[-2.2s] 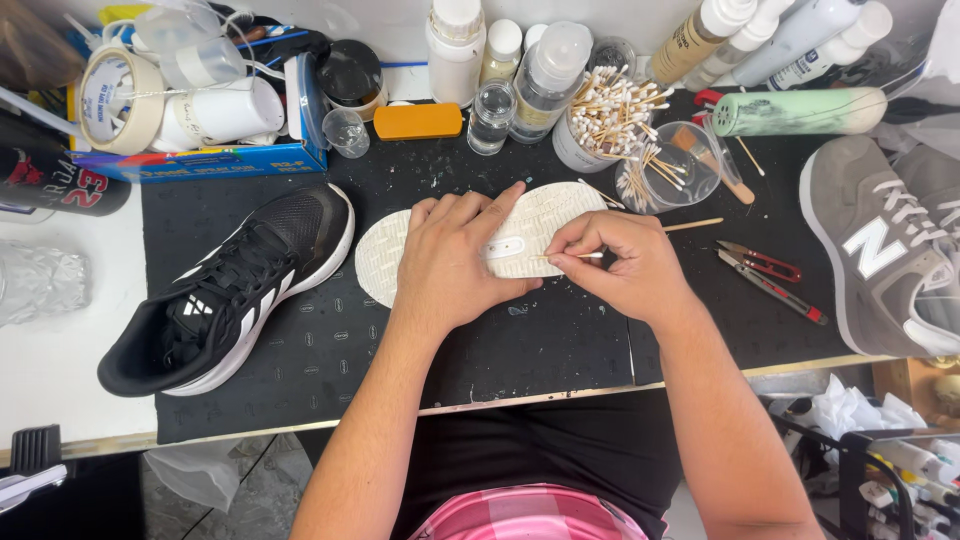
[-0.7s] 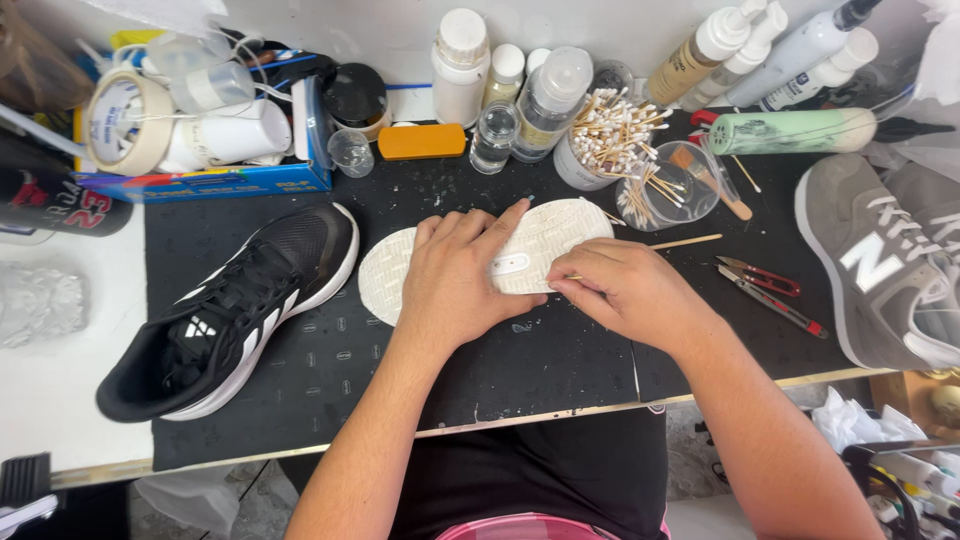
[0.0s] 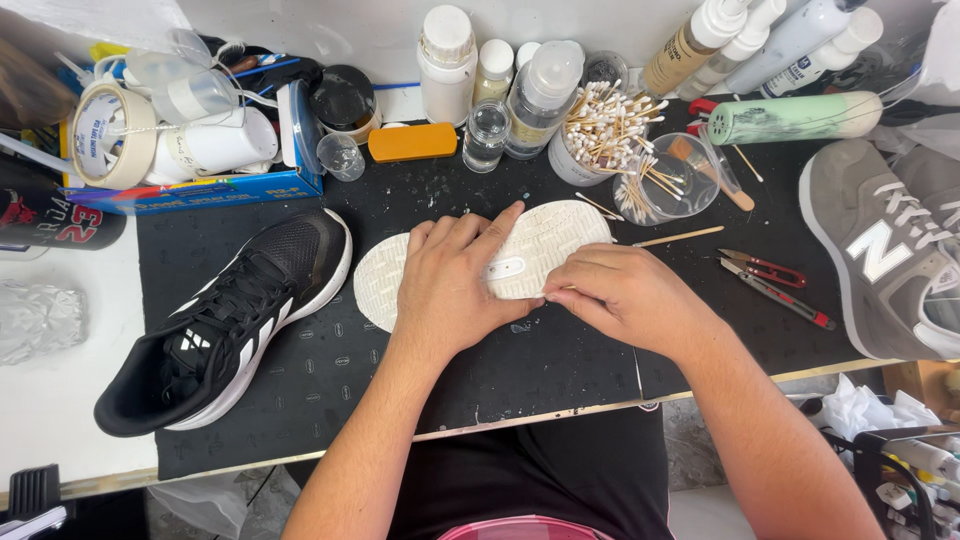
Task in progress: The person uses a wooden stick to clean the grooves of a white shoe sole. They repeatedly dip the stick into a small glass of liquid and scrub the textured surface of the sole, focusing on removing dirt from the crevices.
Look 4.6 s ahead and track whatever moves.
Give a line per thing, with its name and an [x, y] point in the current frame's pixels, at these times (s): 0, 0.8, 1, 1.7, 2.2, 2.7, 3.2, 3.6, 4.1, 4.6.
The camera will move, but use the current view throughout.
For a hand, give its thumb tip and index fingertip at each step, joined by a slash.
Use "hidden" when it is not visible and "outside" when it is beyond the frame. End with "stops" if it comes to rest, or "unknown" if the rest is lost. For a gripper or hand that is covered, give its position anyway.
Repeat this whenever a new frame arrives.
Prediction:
wooden cotton swab: [559, 293] [554, 296] [577, 229] [495, 113] [580, 263] [564, 274] [569, 280] [566, 274] [570, 279] [567, 286]
right hand: [555, 301]/[554, 290] [555, 306]/[555, 292] [568, 239]/[568, 229] [493, 114]/[506, 111] [568, 272]/[562, 265] [554, 285]/[560, 273] [560, 294]/[558, 280] [556, 286]/[561, 275] [561, 292]/[562, 278] [557, 296]/[562, 286]

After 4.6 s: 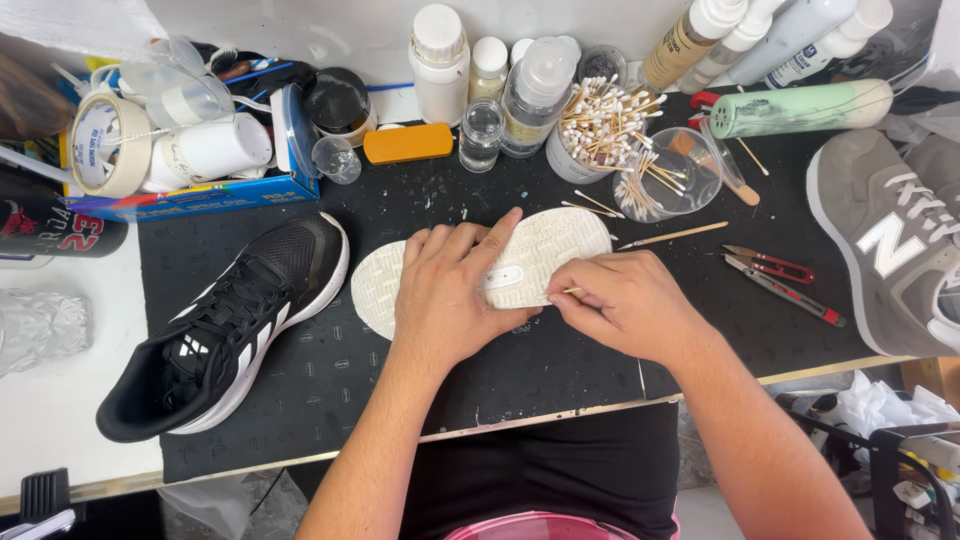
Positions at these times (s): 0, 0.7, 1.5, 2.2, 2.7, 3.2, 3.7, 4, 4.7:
wooden cotton swab: [567, 291] [499, 120] [579, 279] [574, 271] [573, 262] [573, 266] [571, 263] [570, 260] [575, 268]
left hand: [533, 316]/[516, 210] [532, 320]/[513, 209] [532, 316]/[514, 206] [563, 467]/[553, 408] [568, 486]/[550, 404] [554, 447]/[527, 346] [541, 308]/[506, 189] [542, 308]/[510, 198] [542, 313]/[511, 198]
right hand: [557, 302]/[562, 291] [512, 120]/[526, 117] [573, 283]/[570, 275] [560, 282]/[561, 271] [558, 273]/[562, 263] [561, 272]/[565, 262] [557, 276]/[563, 265] [556, 276]/[563, 263] [560, 277]/[570, 268]

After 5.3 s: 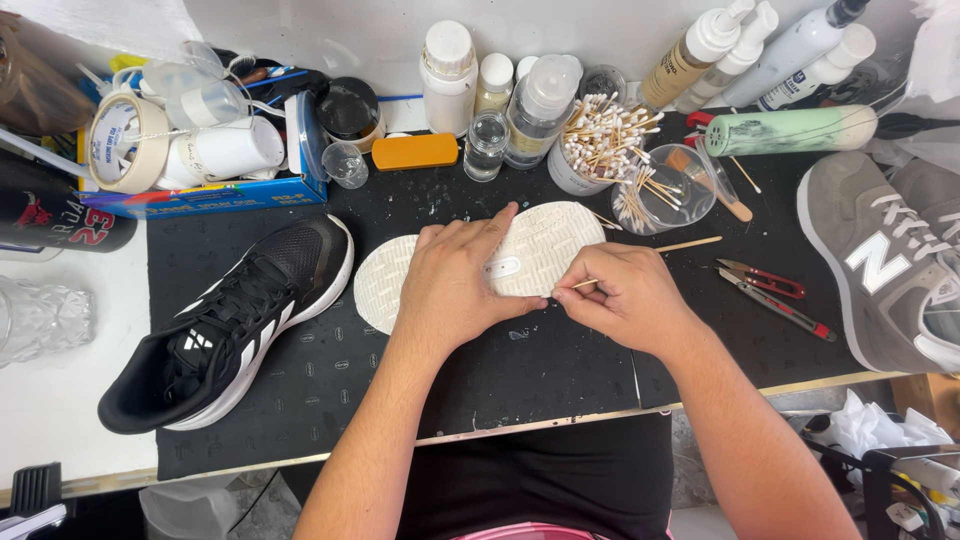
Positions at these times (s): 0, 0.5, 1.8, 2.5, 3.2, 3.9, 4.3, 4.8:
wooden cotton swab: [578, 285] [577, 284] [561, 180] [522, 134] [568, 278] [575, 271] [579, 279] [583, 275]
right hand: [559, 294]/[572, 289] [558, 295]/[572, 288] [561, 184]/[565, 178] [517, 137]/[530, 138] [562, 289]/[563, 276] [561, 285]/[568, 274] [564, 289]/[570, 278] [566, 290]/[576, 280]

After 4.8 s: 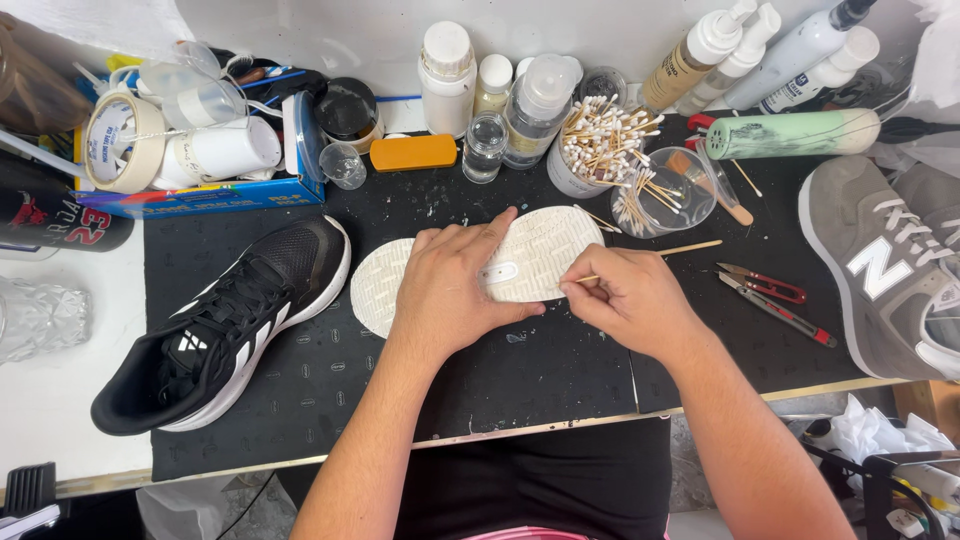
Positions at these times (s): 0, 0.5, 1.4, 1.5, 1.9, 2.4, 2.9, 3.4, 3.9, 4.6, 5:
wooden cotton swab: [582, 279] [582, 272] [573, 268] [570, 267] [592, 266] [588, 275] [587, 275] [586, 286] [589, 290] [559, 170] [511, 134]
right hand: [565, 294]/[574, 283] [566, 285]/[576, 278] [560, 281]/[563, 280] [556, 283]/[560, 277] [573, 281]/[580, 275] [573, 288]/[581, 279] [569, 286]/[582, 278] [570, 297]/[583, 290] [573, 301]/[584, 296] [558, 178]/[557, 169] [512, 139]/[522, 134]

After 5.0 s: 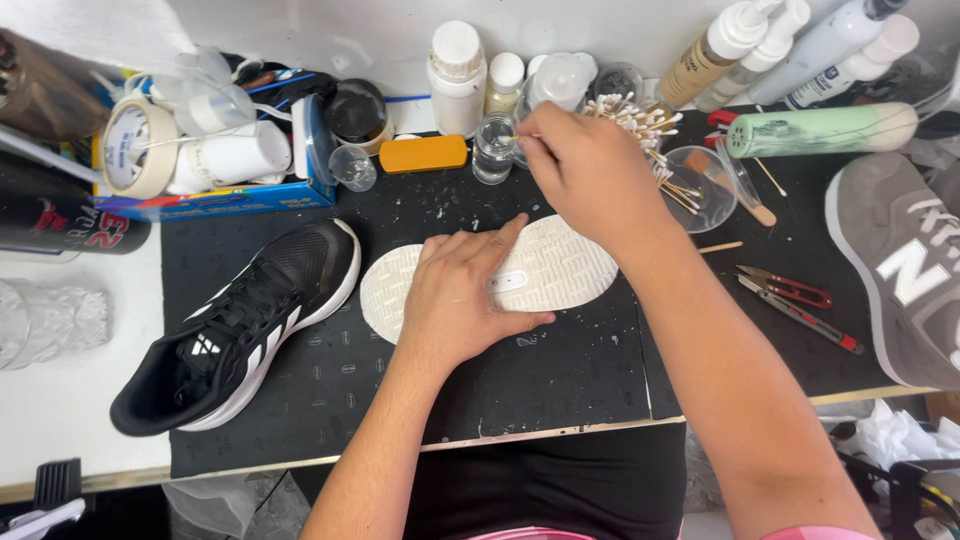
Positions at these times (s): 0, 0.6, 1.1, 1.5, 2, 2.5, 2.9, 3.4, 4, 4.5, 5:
wooden cotton swab: [521, 137] [611, 277] [601, 269] [604, 280] [613, 279] [607, 269] [614, 292] [618, 272] [616, 273] [612, 265] [620, 269]
right hand: [521, 142]/[532, 137] [588, 287]/[594, 280] [582, 283]/[593, 273] [583, 294]/[596, 284] [592, 292]/[603, 282] [588, 283]/[601, 274] [594, 308]/[604, 295] [596, 286]/[608, 275] [594, 288]/[606, 277] [592, 280]/[606, 272] [599, 284]/[610, 274]

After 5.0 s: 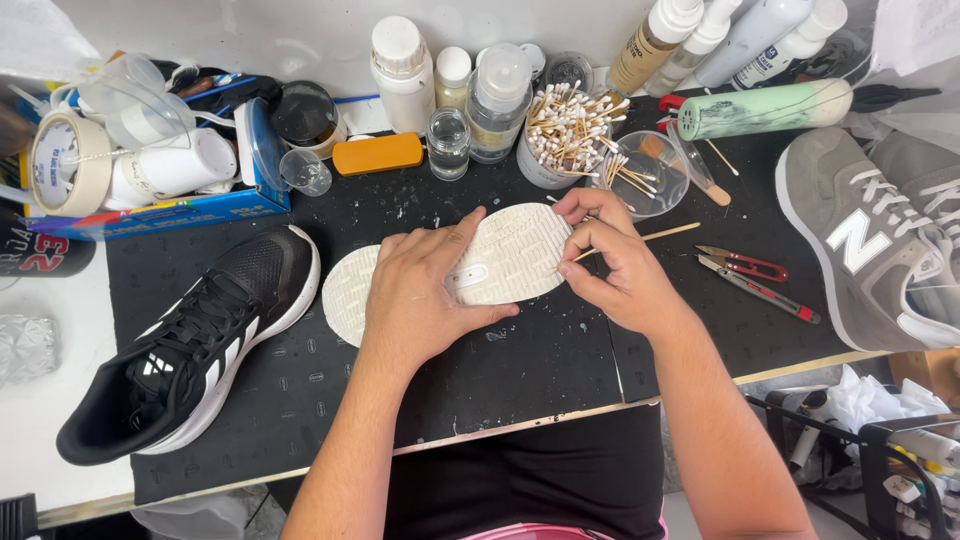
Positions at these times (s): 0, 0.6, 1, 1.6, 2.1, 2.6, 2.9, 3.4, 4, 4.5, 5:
white shoe sole: [450, 276] [449, 276] [451, 277] [447, 278] [440, 291] stops
wooden cotton swab: [581, 256] [583, 256] [583, 261] [585, 255] [527, 182] [513, 172] [474, 98] [466, 122] [575, 293] [563, 297] [576, 295]
left hand: [514, 320]/[482, 207] [513, 321]/[479, 208] [514, 320]/[481, 208] [510, 326]/[481, 211] [488, 345]/[481, 233] stops
right hand: [561, 273]/[571, 261] [561, 270]/[572, 261] [562, 274]/[572, 265] [564, 268]/[573, 261] [527, 196]/[532, 180] [513, 173]/[510, 174] [466, 109]/[472, 106] [464, 126]/[467, 117] [577, 297]/[584, 295] [550, 303]/[568, 295] [557, 303]/[578, 297]

